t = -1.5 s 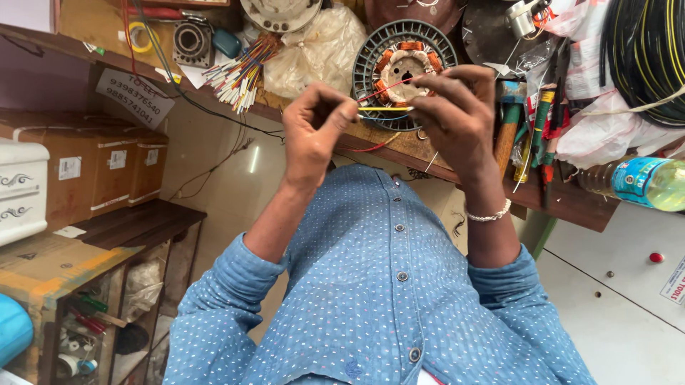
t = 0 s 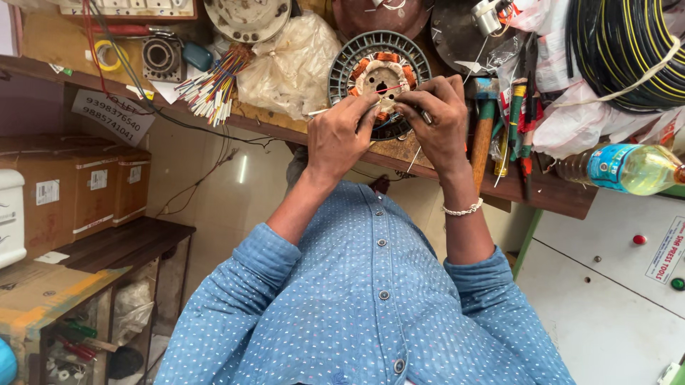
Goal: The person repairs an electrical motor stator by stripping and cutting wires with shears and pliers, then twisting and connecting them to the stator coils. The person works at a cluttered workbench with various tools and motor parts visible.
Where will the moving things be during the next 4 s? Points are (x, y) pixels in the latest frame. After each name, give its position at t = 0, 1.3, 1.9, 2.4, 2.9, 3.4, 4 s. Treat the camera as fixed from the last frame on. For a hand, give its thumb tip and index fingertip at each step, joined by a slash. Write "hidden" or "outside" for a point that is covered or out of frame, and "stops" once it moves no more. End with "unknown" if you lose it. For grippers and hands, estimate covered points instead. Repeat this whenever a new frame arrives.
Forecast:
left hand: (375, 109)/(374, 96) (389, 105)/(388, 93) (386, 108)/(378, 96) (392, 105)/(388, 91) (384, 106)/(381, 92) (377, 105)/(378, 92) (379, 102)/(377, 92)
right hand: (397, 106)/(400, 94) (400, 95)/(398, 86) (393, 95)/(400, 92) (394, 95)/(400, 90) (393, 95)/(401, 98) (386, 108)/(387, 96) (389, 93)/(397, 95)

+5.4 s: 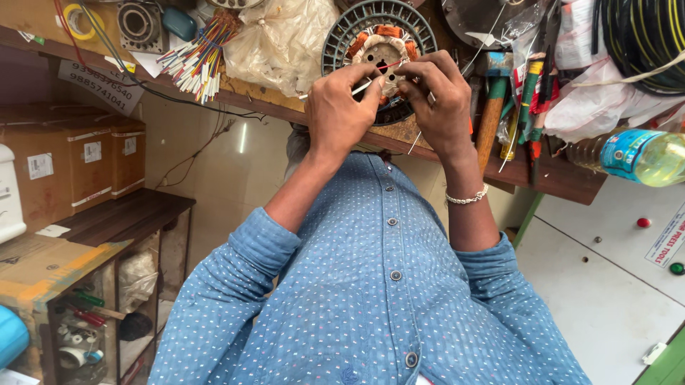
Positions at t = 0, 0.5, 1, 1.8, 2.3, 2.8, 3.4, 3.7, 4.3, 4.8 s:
yellow lead wire with white sleeve: (364, 87) (383, 76) (369, 88) (382, 94) (381, 96) (382, 95) (379, 92) (380, 90) (383, 90) (366, 101)
left hand: (381, 77)/(374, 70) (383, 78)/(382, 73) (372, 95)/(362, 68) (384, 96)/(380, 86) (384, 98)/(381, 90) (383, 99)/(382, 89) (383, 102)/(385, 89) (399, 90)/(403, 74) (401, 90)/(397, 74) (372, 123)/(367, 83)
right hand: (400, 79)/(402, 68) (395, 89)/(400, 65) (400, 89)/(402, 81) (403, 92)/(405, 88) (398, 101)/(402, 91) (396, 103)/(405, 93) (492, 113)/(489, 117) outside outside (515, 179)/(502, 180)

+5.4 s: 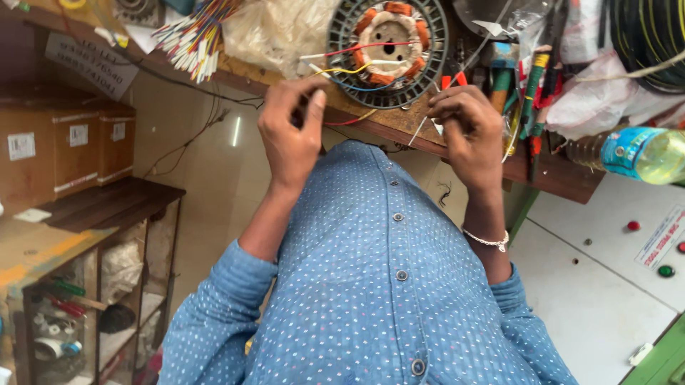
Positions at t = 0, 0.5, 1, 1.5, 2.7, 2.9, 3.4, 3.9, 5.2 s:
yellow lead wire with white sleeve: (353, 71) (354, 64) (332, 75) (338, 64) (347, 52) stops
blue lead wire with white sleeve: (362, 89) (362, 89) (362, 89) (326, 76) (372, 83) (380, 86) (375, 83) (359, 85) hidden
left hand: (325, 99)/(323, 84) (289, 74)/(302, 65) (280, 80)/(289, 71) (283, 79)/(306, 50) (308, 42)/(293, 27) (366, 97)/(362, 75) (378, 84)/(381, 64) (378, 81)/(380, 70) (372, 99)/(373, 82)
right hand: (452, 117)/(438, 113) (452, 123)/(435, 121) (431, 137)/(417, 130) (347, 114)/(335, 92) (401, 89)/(422, 69) (397, 88)/(407, 78) (390, 86)/(395, 73) (393, 87)/(399, 81) (397, 101)/(401, 91)

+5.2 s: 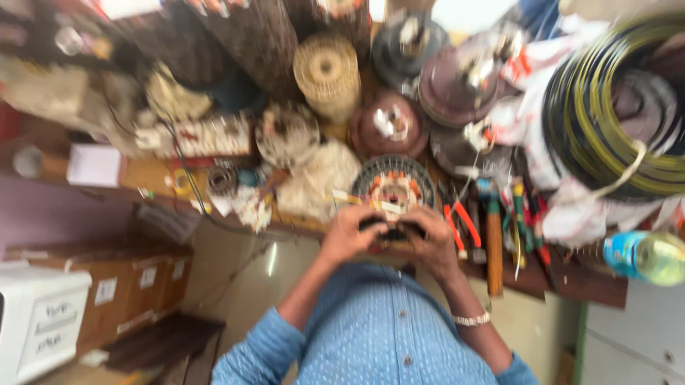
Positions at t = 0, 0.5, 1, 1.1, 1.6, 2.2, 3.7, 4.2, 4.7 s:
blue lead wire with white sleeve: hidden hidden hidden hidden hidden (393, 223) (397, 228) (400, 235) (398, 237)
left hand: (385, 229)/(384, 218) (388, 218)/(384, 211) (385, 213)/(381, 206) (383, 212)/(380, 206) (386, 226)/(383, 218) (383, 225)/(384, 215) (395, 230)/(394, 219) (397, 226)/(398, 223) (375, 216)/(378, 208)

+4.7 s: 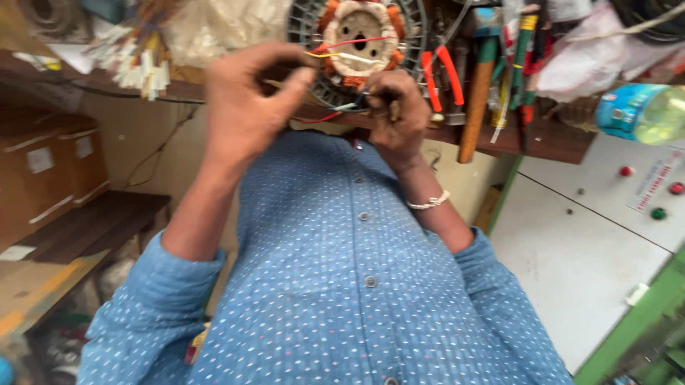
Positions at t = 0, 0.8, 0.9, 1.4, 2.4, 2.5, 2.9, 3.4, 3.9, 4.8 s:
metal scissors: (436, 77) (436, 77) (436, 77) (436, 77) (433, 58) (425, 60) (422, 73) (423, 174) (386, 190) (423, 156)
blue lead wire with white sleeve: (347, 107) (339, 117) (343, 115) (356, 123) (351, 111) (348, 114) (342, 110) (332, 99) (330, 100) (347, 93)
left hand: (308, 72)/(312, 57) (347, 99)/(344, 89) (350, 100)/(343, 92) (346, 100)/(332, 93) (338, 92)/(336, 83) (336, 97)/(335, 88) (327, 95)/(334, 77) (323, 94)/(326, 85) (313, 91)/(319, 70) (338, 93)/(343, 71)
right hand: (367, 93)/(375, 90) (352, 97)/(367, 90) (352, 95)/(367, 93) (355, 99)/(369, 101) (394, 95)/(418, 56) (398, 94)/(415, 55) (416, 118)/(418, 101) (421, 234)/(393, 212) (424, 249)/(366, 227) (428, 216)/(362, 205)

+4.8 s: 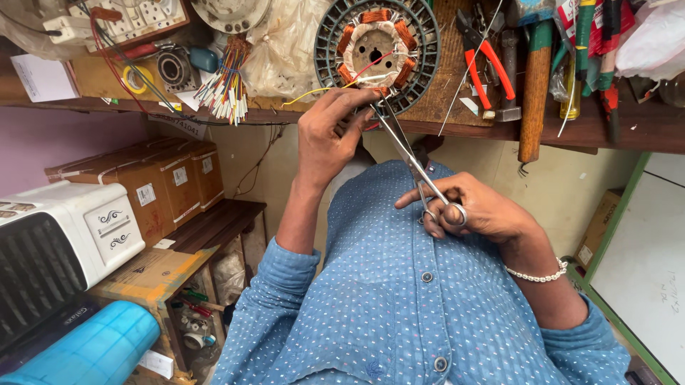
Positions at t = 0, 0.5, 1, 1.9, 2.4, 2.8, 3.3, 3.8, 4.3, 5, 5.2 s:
metal scissors: (413, 165) (410, 173) (405, 174) (381, 168) (385, 111) (304, 177) stops
blue lead wire with white sleeve: (377, 112) (384, 116) (380, 118) (367, 121) (347, 129) (353, 122) (363, 112) (356, 112) (371, 115) hidden hidden
left hand: (370, 113)/(371, 95) (372, 117)/(370, 105) (375, 125)/(371, 114) (364, 127)/(360, 119) (336, 122)/(326, 122) (359, 111)/(338, 88) (370, 111)/(358, 85) (370, 106)/(336, 79) (372, 111)/(364, 99) (378, 106)/(369, 106) (375, 107)/(369, 105)
right hand: (446, 215)/(401, 207) (415, 224)/(396, 201) (412, 218)/(393, 190) (419, 212)/(414, 195) (445, 111)/(474, 84) (437, 85)/(437, 67) (381, 112)/(376, 96) (382, 94)/(384, 87) (386, 98)/(388, 95) (406, 89)/(412, 95) (404, 92)/(412, 85)

